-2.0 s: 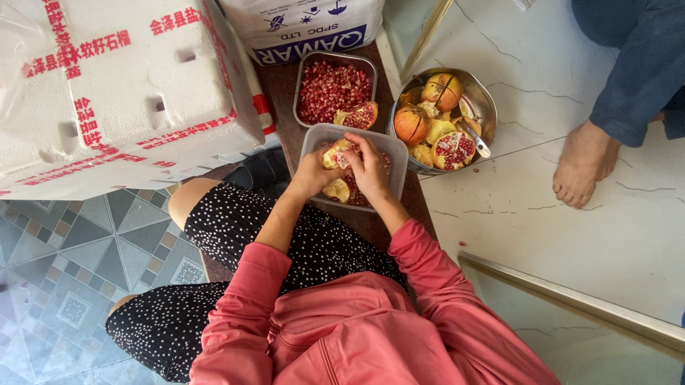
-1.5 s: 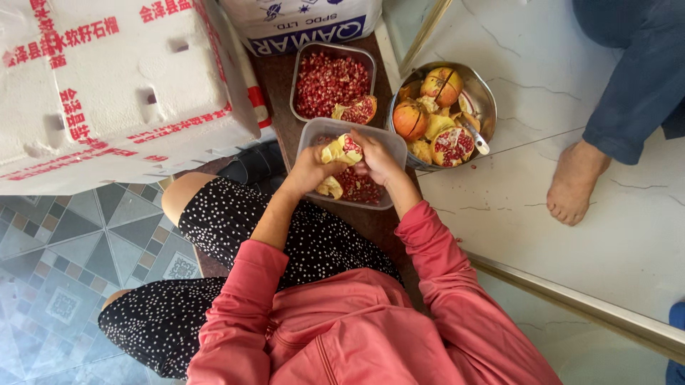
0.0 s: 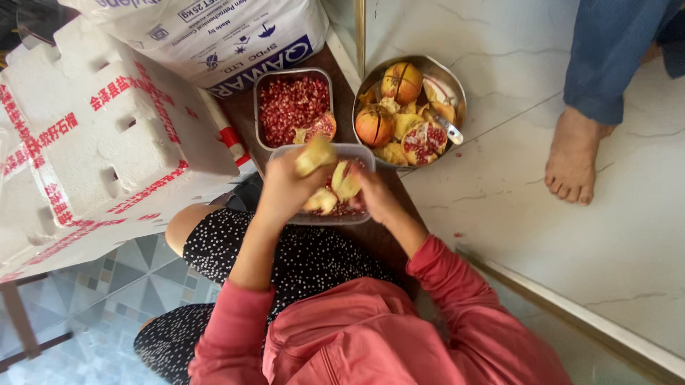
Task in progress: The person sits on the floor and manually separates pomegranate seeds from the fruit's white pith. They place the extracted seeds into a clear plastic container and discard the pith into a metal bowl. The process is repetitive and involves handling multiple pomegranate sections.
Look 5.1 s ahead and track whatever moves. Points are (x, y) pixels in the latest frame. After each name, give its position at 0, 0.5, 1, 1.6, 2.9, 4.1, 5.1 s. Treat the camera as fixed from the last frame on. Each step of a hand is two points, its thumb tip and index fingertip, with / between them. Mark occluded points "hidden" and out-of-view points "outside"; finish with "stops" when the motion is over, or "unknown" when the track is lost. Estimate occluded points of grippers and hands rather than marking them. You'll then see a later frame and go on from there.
pomegranate section with yellow rind: (346, 181) (348, 197) (370, 168) (374, 166) (373, 168) (382, 180) (383, 179)
yellow pomegranate peel piece: (315, 155) (403, 118) stops
yellow pomegranate peel piece: (320, 200) (417, 100) stops
left hand: (326, 170)/(322, 159) (375, 127)/(379, 118) (347, 201)/(350, 200) (337, 212)/(334, 216) (350, 210)/(351, 211) (364, 147)/(358, 144) (312, 192)/(313, 186)
right hand: (356, 165)/(345, 180) (358, 188)/(350, 196) (383, 157)/(373, 165) (387, 155)/(374, 161) (389, 157)/(374, 165) (398, 172)/(383, 173) (399, 169)/(376, 177)

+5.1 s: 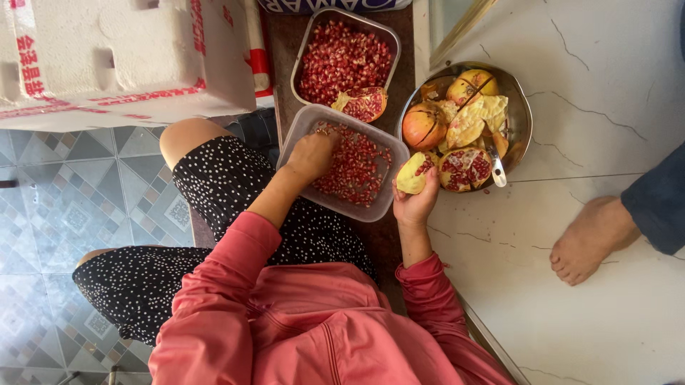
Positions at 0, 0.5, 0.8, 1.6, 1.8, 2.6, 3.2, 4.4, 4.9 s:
pomegranate section with yellow rind: (414, 172) (412, 172) (408, 172) (407, 172) (406, 172) (399, 171) (404, 169) (343, 164) (339, 157)
left hand: (330, 150)/(333, 143) (332, 146)/(331, 139) (322, 140)/(325, 136) (328, 138)/(328, 139) (330, 142)/(333, 140) (387, 130)/(387, 125) (424, 133)/(425, 128) (319, 142)/(339, 146) (317, 142)/(336, 138)
right hand: (437, 169)/(407, 166) (435, 167)/(408, 165) (430, 167)/(406, 164) (427, 167)/(408, 163) (427, 167)/(408, 164) (418, 167)/(404, 161) (426, 163)/(404, 165) (366, 150)/(351, 157) (344, 168)/(352, 136)

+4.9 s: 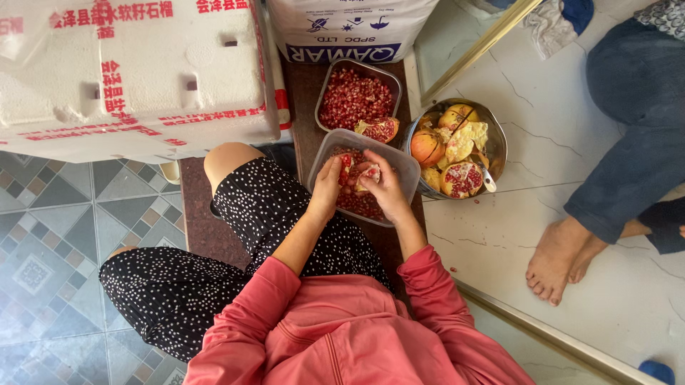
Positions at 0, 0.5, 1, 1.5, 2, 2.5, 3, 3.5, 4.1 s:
pomegranate section with yellow rind: (354, 171) (362, 165) (368, 167) (361, 167) (361, 163) (367, 164) (365, 163) (358, 158) (356, 156)
left hand: (337, 159)/(348, 158) (376, 171)/(364, 159) (368, 178)/(364, 163) (372, 170)/(360, 164) (364, 167)/(357, 159) (362, 171)/(363, 158) (369, 166)/(364, 162) (359, 159)/(360, 155) (356, 158)/(355, 152)
right hand: (362, 178)/(366, 153) (363, 184)/(369, 155) (370, 179)/(373, 154) (367, 181)/(368, 154) (370, 173)/(375, 150) (374, 170)/(377, 150) (381, 167)/(377, 153) (384, 158)/(383, 150) (373, 159)/(374, 144)

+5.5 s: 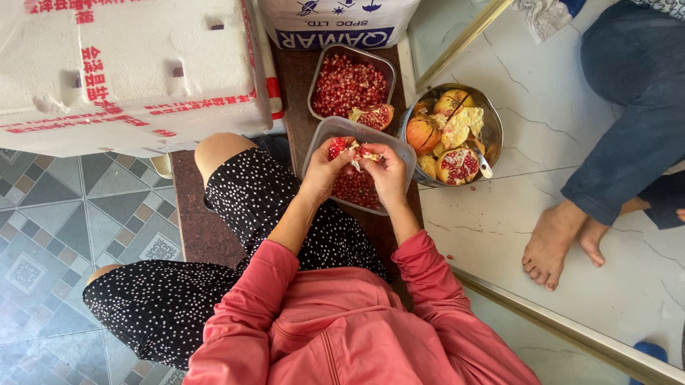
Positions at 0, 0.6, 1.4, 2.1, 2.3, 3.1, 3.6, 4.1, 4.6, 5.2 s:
left hand: (352, 151)/(352, 140) (356, 160)/(351, 144) (352, 158)/(349, 136) (350, 156)/(350, 142) (353, 158)/(352, 146) (354, 158)/(349, 149) (355, 154)/(355, 148) (350, 154)/(346, 148) (348, 157)/(345, 149) (347, 165)/(341, 150)
right hand: (361, 159)/(364, 147) (363, 158)/(372, 142) (375, 153)/(389, 137) (377, 156)/(387, 141) (383, 153)/(395, 139) (382, 153)/(391, 140) (363, 164)/(365, 148) (356, 169)/(357, 145) (351, 167)/(355, 148) (354, 173)/(353, 153)

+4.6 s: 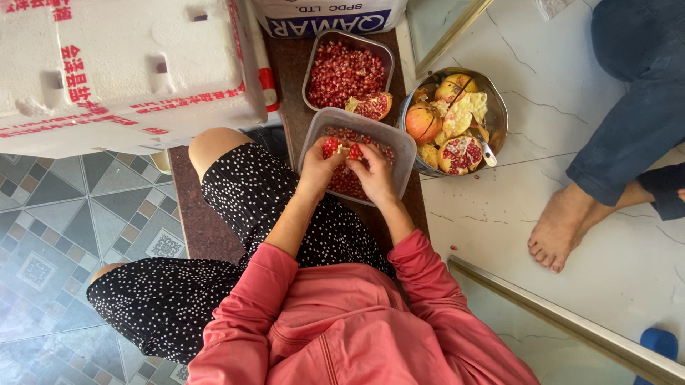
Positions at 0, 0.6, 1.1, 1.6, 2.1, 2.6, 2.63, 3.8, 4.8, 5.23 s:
pomegranate section with yellow rind: (341, 150) (340, 152) (341, 150) (344, 156) (338, 153) (332, 148) (332, 147) (328, 144) (338, 152) (331, 150)
left hand: (345, 151)/(342, 143) (344, 159)/(338, 144) (346, 152)/(338, 141) (351, 159)/(346, 150) (343, 155)/(344, 150) (336, 151)/(338, 142) (336, 150)/(339, 142) (328, 142)/(331, 136) (349, 153)/(344, 152) (342, 148)/(343, 151)
right hand: (348, 161)/(351, 142) (351, 167)/(349, 146) (365, 145)/(355, 136) (362, 143)/(351, 143) (354, 150)/(348, 149) (345, 158)/(347, 141) (344, 158)/(346, 141) (355, 149)/(350, 138) (347, 163)/(350, 150) (351, 158)/(348, 151)

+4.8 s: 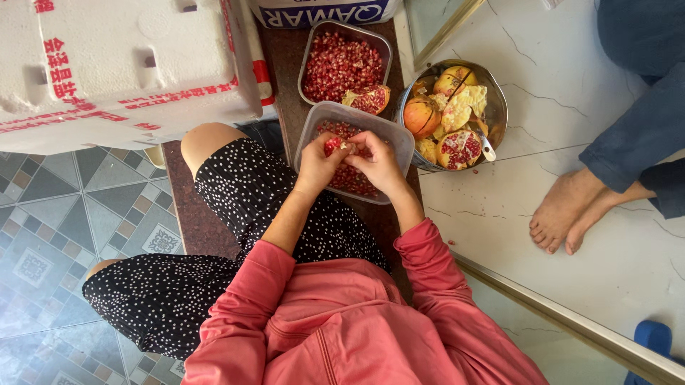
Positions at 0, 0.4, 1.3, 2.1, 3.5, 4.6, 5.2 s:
pomegranate section with yellow rind: (337, 145) (329, 144) (324, 144) (326, 145) (319, 140) (334, 149) (333, 152)
small pale pith scrap: hidden hidden hidden hidden (333, 141) (340, 151) (409, 121)
left hand: (348, 147)/(343, 146) (341, 141)/(342, 145) (336, 141)/(335, 139) (336, 139)/(336, 139) (324, 132)/(326, 131) (322, 130)/(336, 131) (328, 133)/(339, 139)
right hand: (347, 157)/(350, 143) (350, 152)/(347, 145) (345, 156)/(346, 136) (353, 146)/(345, 139) (370, 145)/(356, 135) (331, 162)/(335, 130) (394, 119)/(395, 113)

